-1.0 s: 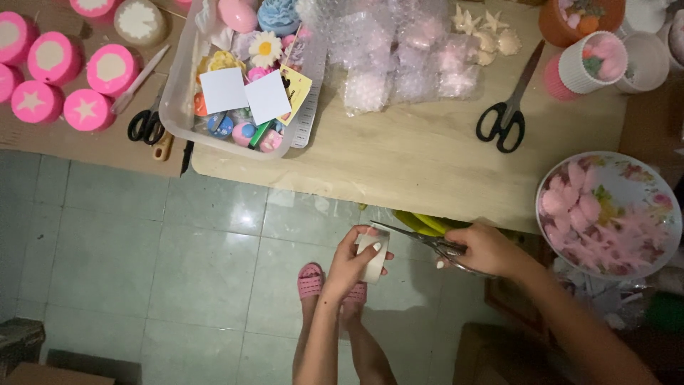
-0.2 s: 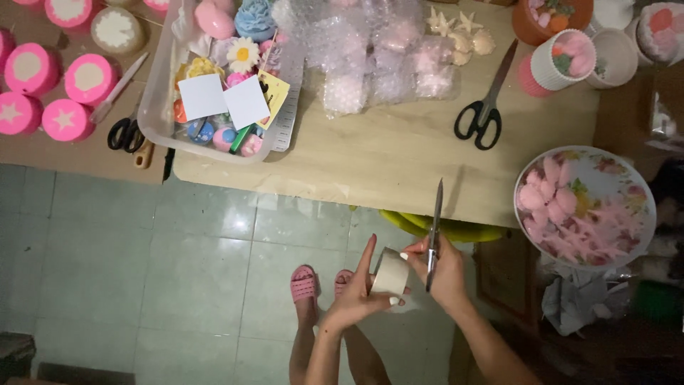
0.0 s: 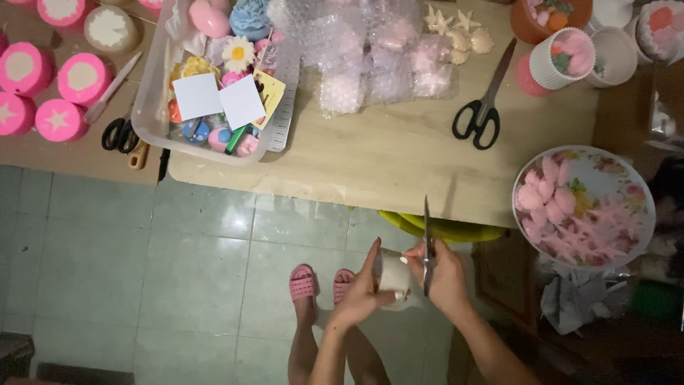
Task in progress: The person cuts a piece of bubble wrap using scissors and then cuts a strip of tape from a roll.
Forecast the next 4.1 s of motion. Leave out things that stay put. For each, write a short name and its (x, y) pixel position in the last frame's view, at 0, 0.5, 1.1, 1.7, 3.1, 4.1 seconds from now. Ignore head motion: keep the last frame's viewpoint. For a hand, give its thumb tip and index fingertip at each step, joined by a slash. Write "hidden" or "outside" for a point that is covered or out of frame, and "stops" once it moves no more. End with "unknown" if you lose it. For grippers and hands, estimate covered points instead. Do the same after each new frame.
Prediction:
roll of clear tape: (392, 277) (390, 263) (385, 264) (387, 264) (419, 284) (419, 279)
silver metal scissors: (427, 248) (425, 188) (425, 196) (452, 251) (456, 247) (442, 192)
left hand: (395, 289)/(376, 238) (396, 262)/(382, 228) (392, 257)/(382, 228) (393, 255)/(392, 240) (422, 306)/(412, 244) (428, 279)/(427, 241)
right hand: (409, 260)/(420, 255) (413, 203)/(419, 199) (426, 223)/(440, 199) (459, 275)/(467, 259) (449, 264)/(454, 254) (447, 201)/(459, 201)

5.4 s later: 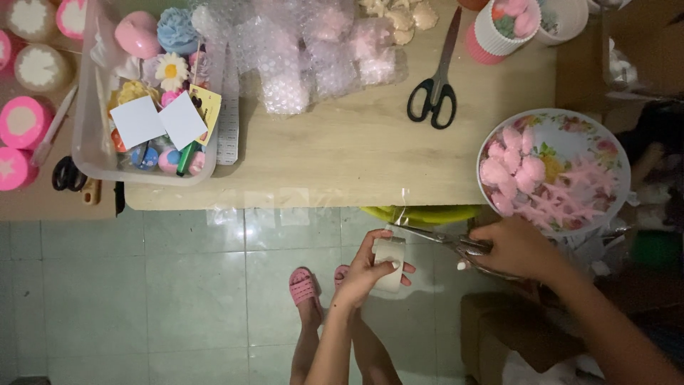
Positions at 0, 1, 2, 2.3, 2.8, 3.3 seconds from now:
roll of clear tape: (387, 263) (331, 336) outside (179, 320) (304, 256) (532, 108)
silver metal scissors: (454, 244) (411, 119) (417, 124) stops
left hand: (395, 265)/(393, 234) (333, 337)/(324, 306) outside/(185, 322) (218, 370)/(140, 213) (297, 289)/(311, 262) (242, 207)/(245, 185)
right hand: (465, 264)/(473, 248) (398, 133)/(418, 138) outside (250, 314)/(238, 306) (342, 253)/(352, 243) (504, 127)/(507, 117)

